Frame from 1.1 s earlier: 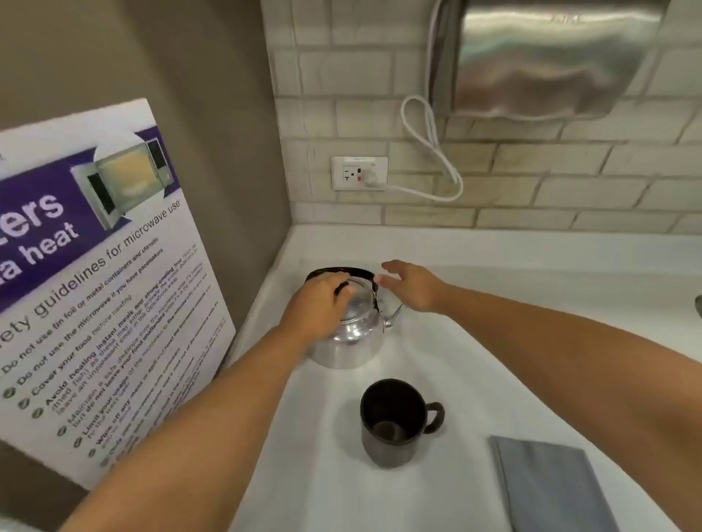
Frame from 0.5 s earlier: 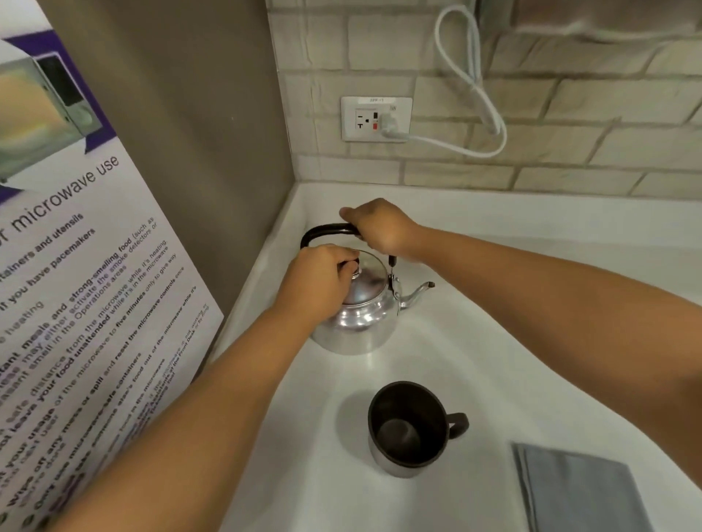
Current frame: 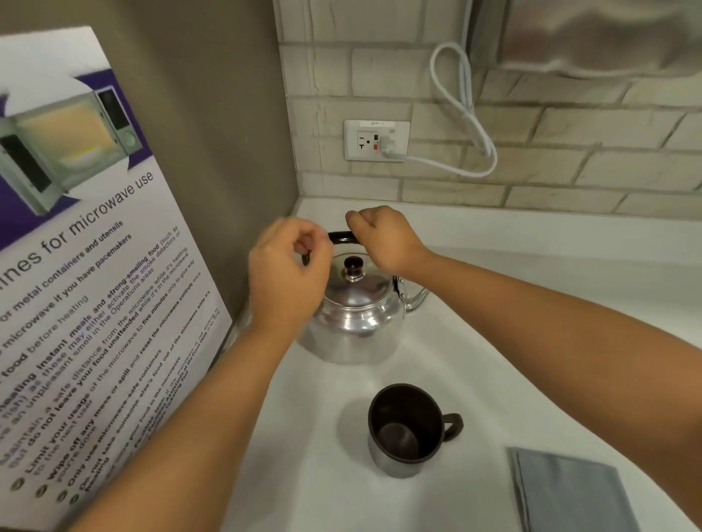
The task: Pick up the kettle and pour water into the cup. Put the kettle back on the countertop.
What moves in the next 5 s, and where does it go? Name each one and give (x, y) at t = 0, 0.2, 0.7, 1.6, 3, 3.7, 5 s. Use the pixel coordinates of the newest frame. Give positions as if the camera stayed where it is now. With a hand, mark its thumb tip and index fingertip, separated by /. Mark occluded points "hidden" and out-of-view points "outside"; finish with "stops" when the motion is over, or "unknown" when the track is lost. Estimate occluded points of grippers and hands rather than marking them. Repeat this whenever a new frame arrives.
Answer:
silver kettle with black handle: (354, 307) (352, 299) (326, 330) (329, 380) (312, 372) (314, 372) (347, 324)
dark brown mug: (406, 429) (406, 429) (406, 429) (445, 419) stops
left hand: (318, 230)/(323, 234) (320, 179)/(324, 221) (298, 211)/(283, 248) (336, 244)/(318, 288) (378, 236)/(356, 273) (378, 239)/(356, 275) (329, 223)/(311, 241)
right hand: (350, 213)/(373, 237) (348, 176)/(370, 211) (484, 317)/(473, 337) (482, 395)/(490, 417) (485, 396)/(491, 419) (483, 398)/(491, 422) (434, 236)/(432, 264)

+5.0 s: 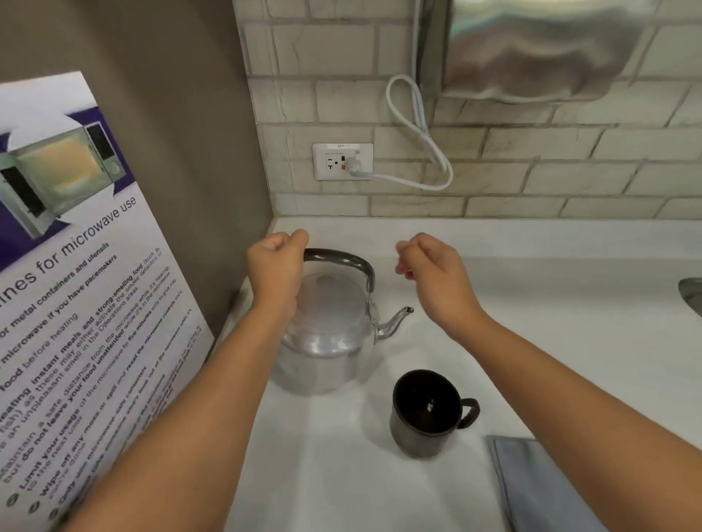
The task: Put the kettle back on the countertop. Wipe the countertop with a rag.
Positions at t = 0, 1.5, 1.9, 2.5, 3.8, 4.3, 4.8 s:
gray folded rag: (543, 489) (543, 489) (543, 489) (444, 352) (379, 523) (324, 442) (301, 509)
left hand: (304, 237)/(288, 255) (311, 234)/(293, 258) (353, 382)/(351, 385) (370, 434)/(358, 393) (387, 520)/(378, 458) (361, 448)/(342, 400) (340, 524)/(326, 458)
right hand: (400, 243)/(400, 268) (355, 256)/(364, 266) (523, 413)/(506, 403) (440, 389)/(421, 352) outside/(456, 469) (472, 506)/(478, 443) (472, 506)/(478, 445)

